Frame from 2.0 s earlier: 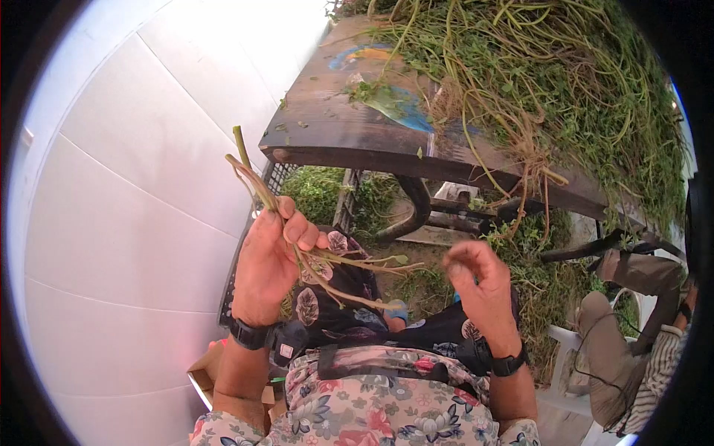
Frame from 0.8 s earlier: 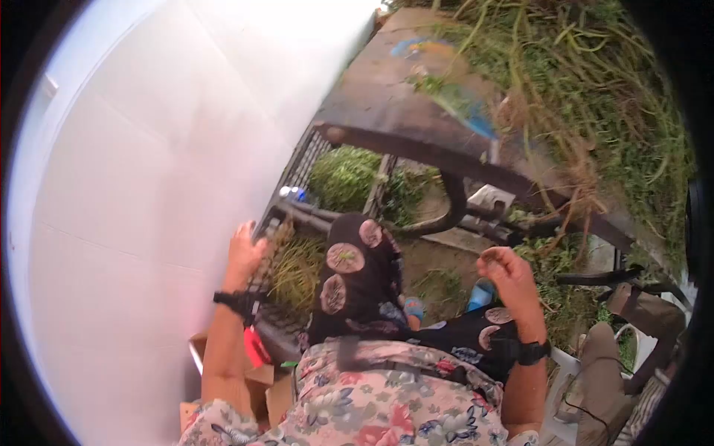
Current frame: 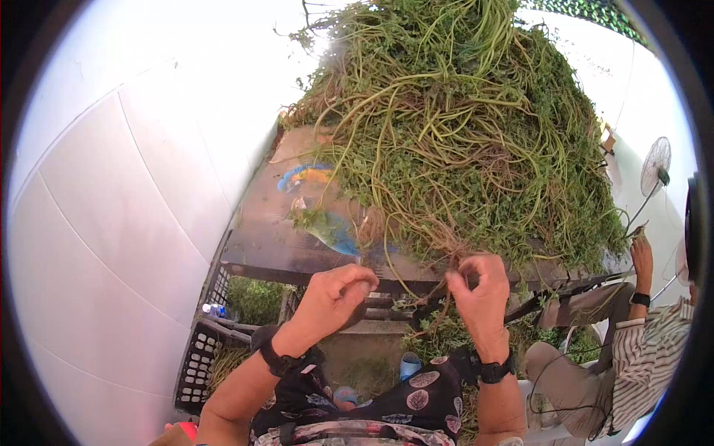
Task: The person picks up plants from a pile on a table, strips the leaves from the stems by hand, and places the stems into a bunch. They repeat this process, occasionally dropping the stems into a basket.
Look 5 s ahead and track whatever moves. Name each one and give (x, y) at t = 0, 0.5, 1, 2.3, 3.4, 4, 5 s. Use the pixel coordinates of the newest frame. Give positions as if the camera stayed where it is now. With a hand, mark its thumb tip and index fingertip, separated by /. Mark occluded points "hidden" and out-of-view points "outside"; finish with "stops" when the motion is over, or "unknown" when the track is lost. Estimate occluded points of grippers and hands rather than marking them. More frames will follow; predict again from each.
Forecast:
branching plant with brown roots: (460, 256) (523, 203) (568, 220) (424, 331) (393, 335) (374, 340) (406, 333)
left hand: (367, 284)/(370, 282) (369, 282)/(375, 278) (374, 291)/(374, 288) (397, 354)/(389, 328) (362, 359)/(361, 349) (365, 340)/(372, 337) (337, 349)/(336, 353)
right hand: (452, 280)/(466, 262) (524, 209)/(523, 198) (584, 221)/(575, 203) (433, 342)/(420, 313) (389, 349)/(394, 331) (375, 350)/(382, 333) (405, 343)/(410, 331)

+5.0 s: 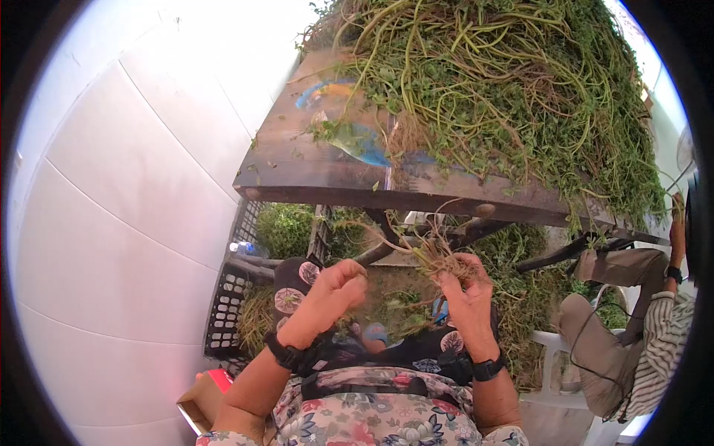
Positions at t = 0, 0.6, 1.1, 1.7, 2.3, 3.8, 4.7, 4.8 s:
branching plant with brown roots: (444, 263) (427, 275) (440, 268) (431, 272) (428, 274) (431, 268) (437, 263) (437, 263)
left hand: (363, 280)/(362, 285) (386, 263)/(389, 254) (367, 249)/(368, 256) (400, 284)/(406, 268) (395, 293)/(402, 272) (399, 281)/(408, 268) (410, 287)/(412, 277) (411, 291)/(414, 281)
right hand: (442, 275)/(448, 261) (429, 290)/(436, 270) (447, 269)/(436, 264) (435, 271)/(426, 266) (431, 275)/(421, 271) (436, 272)/(431, 263) (446, 261)/(442, 252) (445, 263)/(441, 254)

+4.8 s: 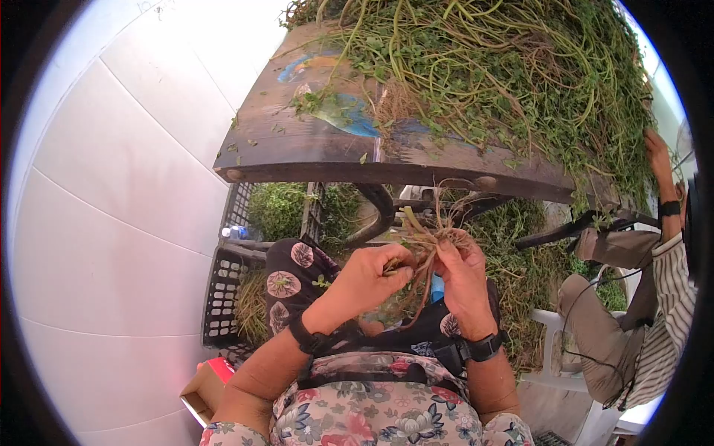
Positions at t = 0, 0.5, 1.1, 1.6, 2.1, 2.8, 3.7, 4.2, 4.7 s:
branching plant with brown roots: (434, 242) (426, 252) (430, 241) (408, 274) (436, 238) (413, 251) (446, 246) (437, 256) (469, 248)
bunch of short leafy stems: hidden hidden hidden hidden hidden (373, 285) (373, 250) (383, 261) (351, 272)
left hand: (407, 273)/(410, 262) (398, 263)/(399, 255) (405, 273)/(409, 270) (381, 254)/(384, 251) (412, 276)/(409, 267) (374, 239)/(378, 240) (395, 250)/(395, 242) (400, 266)/(405, 258) (355, 225)/(359, 229)
right hand: (443, 241)/(438, 232) (421, 261)/(433, 246) (429, 245)/(431, 237) (404, 280)/(417, 260) (433, 244)/(440, 237) (420, 265)/(430, 249) (457, 246)/(445, 233) (441, 257)/(433, 243) (481, 257)/(482, 236)

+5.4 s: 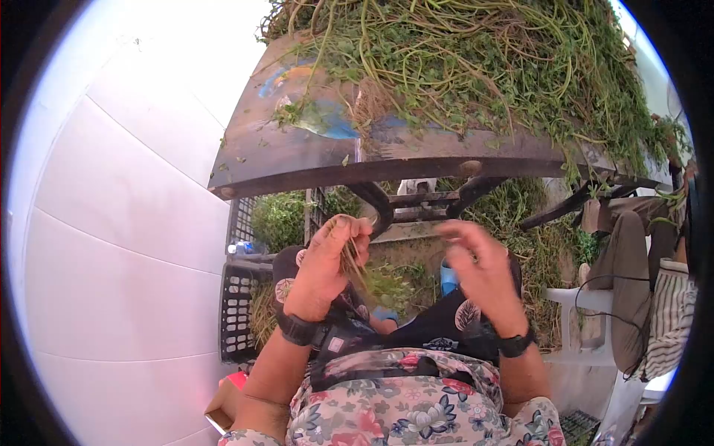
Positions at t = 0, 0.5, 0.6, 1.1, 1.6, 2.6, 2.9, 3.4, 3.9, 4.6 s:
bunch of short leafy stems: (355, 265) (361, 257) (366, 257) (381, 249) (379, 252) (409, 270) (407, 271) (387, 277) (395, 281) (397, 273)
left hand: (342, 218)/(353, 232) (331, 220)/(345, 226) (339, 221)/(349, 225) (363, 230)/(381, 225) (379, 246)/(392, 230) (403, 294)/(411, 293) (402, 292)/(411, 292) (390, 291)/(399, 296) (396, 297)/(404, 300) (404, 295)/(400, 314)
right hand: (452, 250)/(446, 231) (371, 280)/(381, 234) (375, 277)/(383, 235) (383, 262)/(379, 263) (386, 257)/(373, 259) (437, 226)/(438, 215) (443, 222)/(446, 210) (496, 215)/(492, 206) (442, 235)/(436, 234) (402, 290)/(393, 274)

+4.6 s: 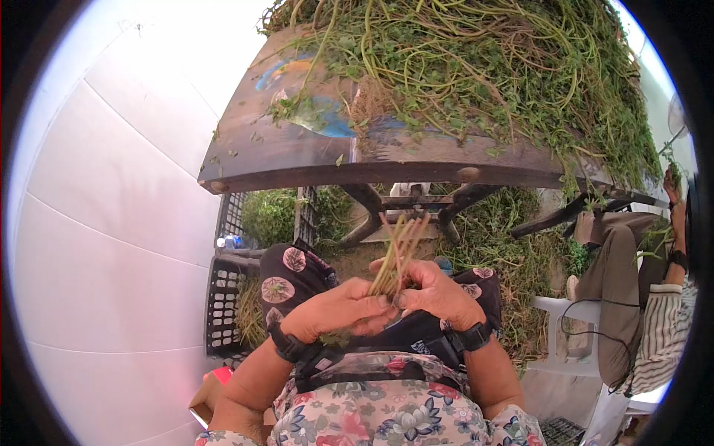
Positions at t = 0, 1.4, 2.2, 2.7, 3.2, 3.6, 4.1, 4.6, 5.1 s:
bunch of short leafy stems: (387, 279) (398, 251) (372, 258) (390, 263) (384, 264) (381, 264) (371, 258) (368, 251) (374, 256)
left hand: (393, 301)/(388, 321) (399, 277)/(395, 241) (387, 274)/(397, 272) (396, 278)/(402, 278) (388, 274)/(392, 279) (385, 278)/(384, 280) (379, 271)/(385, 270) (371, 254)/(387, 247) (384, 263)/(395, 261)
right hand: (391, 296)/(382, 279) (400, 259)/(395, 248) (408, 262)/(408, 246) (407, 257)/(407, 255) (428, 240)/(418, 236) (460, 230)/(459, 225) (447, 244)/(442, 235) (410, 263)/(406, 266) (416, 250)/(416, 248)

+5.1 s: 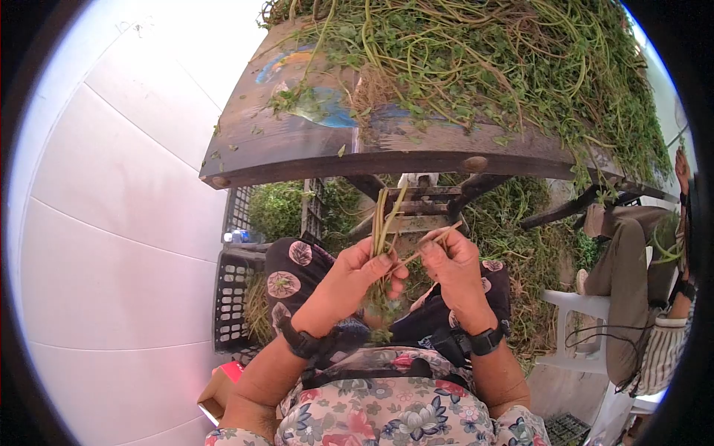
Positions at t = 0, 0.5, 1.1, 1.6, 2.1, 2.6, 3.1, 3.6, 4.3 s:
bunch of short leafy stems: (379, 250) (340, 239) (394, 252) (372, 251) (369, 255) (366, 256) (374, 264) (375, 263) (361, 256)
left hand: (389, 257)/(401, 255) (357, 240)/(355, 246) (410, 262)/(413, 266) (393, 256)/(391, 259) (392, 265)/(393, 265) (391, 266)/(390, 266) (397, 276)/(392, 277) (397, 274)/(395, 276) (383, 262)/(382, 264)
right hand: (422, 244)/(423, 241) (478, 215)/(473, 225) (431, 224)/(421, 230) (402, 276)/(402, 262) (402, 287)/(401, 261) (402, 289)/(401, 269) (410, 282)/(407, 272) (404, 286)/(400, 281) (399, 291)/(395, 284)

